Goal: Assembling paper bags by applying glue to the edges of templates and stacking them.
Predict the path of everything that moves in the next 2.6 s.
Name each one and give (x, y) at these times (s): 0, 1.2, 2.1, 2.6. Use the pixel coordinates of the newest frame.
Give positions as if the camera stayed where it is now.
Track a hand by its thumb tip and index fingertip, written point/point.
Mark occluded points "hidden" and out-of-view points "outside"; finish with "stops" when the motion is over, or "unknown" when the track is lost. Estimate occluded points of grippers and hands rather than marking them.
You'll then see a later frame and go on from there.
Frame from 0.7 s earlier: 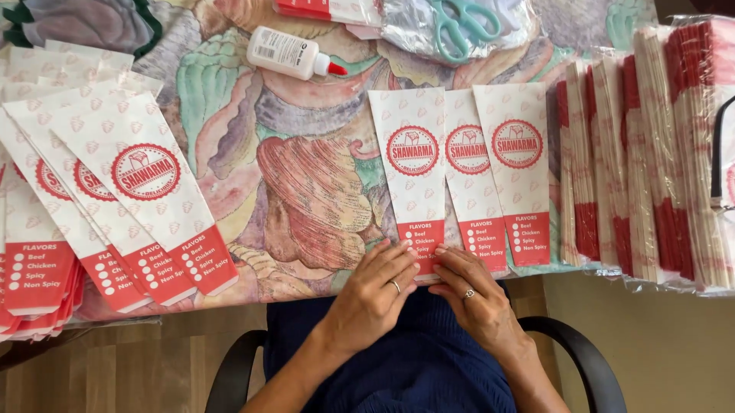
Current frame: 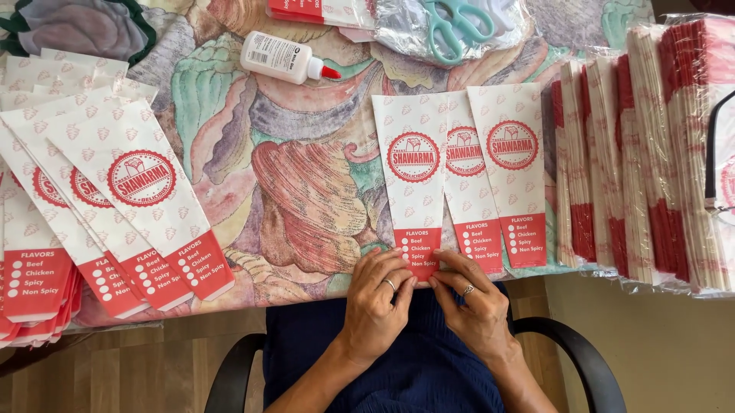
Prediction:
white and red shawarma paper bag: (413, 184) (429, 187) (423, 186) (423, 186)
white and red shawarma paper bag: (153, 197) (153, 197) (355, 184) (357, 190)
left hand: (414, 272)/(411, 275) (426, 277)/(437, 254) (376, 239)/(370, 220) (366, 296)/(360, 285)
right hand: (433, 278)/(434, 275) (491, 269)/(483, 258) (407, 277)/(393, 265) (377, 292)/(380, 281)

